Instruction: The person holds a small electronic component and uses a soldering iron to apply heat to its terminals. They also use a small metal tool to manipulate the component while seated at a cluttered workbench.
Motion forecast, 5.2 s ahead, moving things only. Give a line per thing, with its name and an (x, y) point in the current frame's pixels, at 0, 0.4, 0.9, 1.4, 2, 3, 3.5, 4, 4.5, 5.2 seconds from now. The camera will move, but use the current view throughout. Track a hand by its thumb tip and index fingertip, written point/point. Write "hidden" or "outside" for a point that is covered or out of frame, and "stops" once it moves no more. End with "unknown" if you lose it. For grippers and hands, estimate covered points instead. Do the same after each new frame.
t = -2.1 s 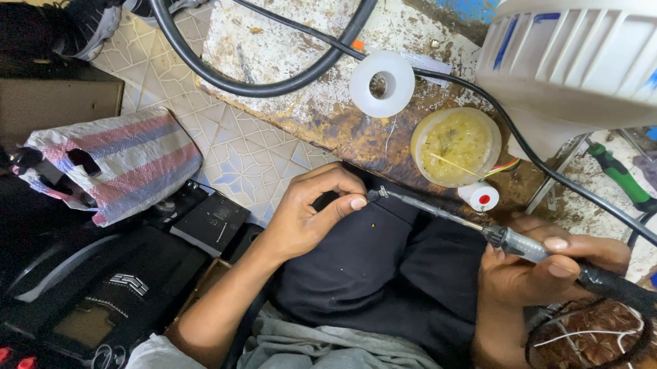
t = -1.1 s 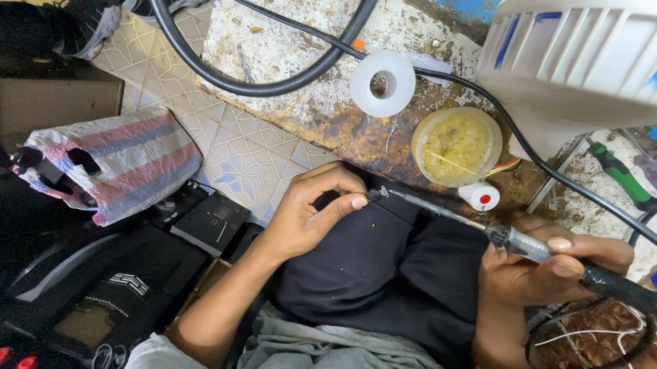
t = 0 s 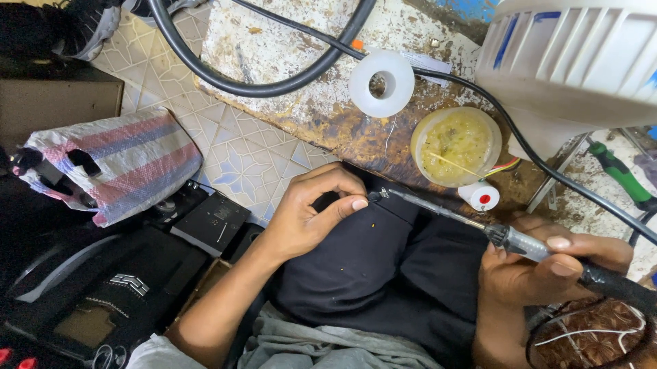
right hand: (570, 262)/(566, 244) (562, 252)/(566, 241) (563, 262)/(563, 245) (562, 263)/(567, 242) (568, 251)/(566, 240) (569, 251)/(568, 243) (567, 248)/(563, 245) (569, 249)/(569, 247) (566, 251)/(564, 247) (564, 246)/(569, 248)

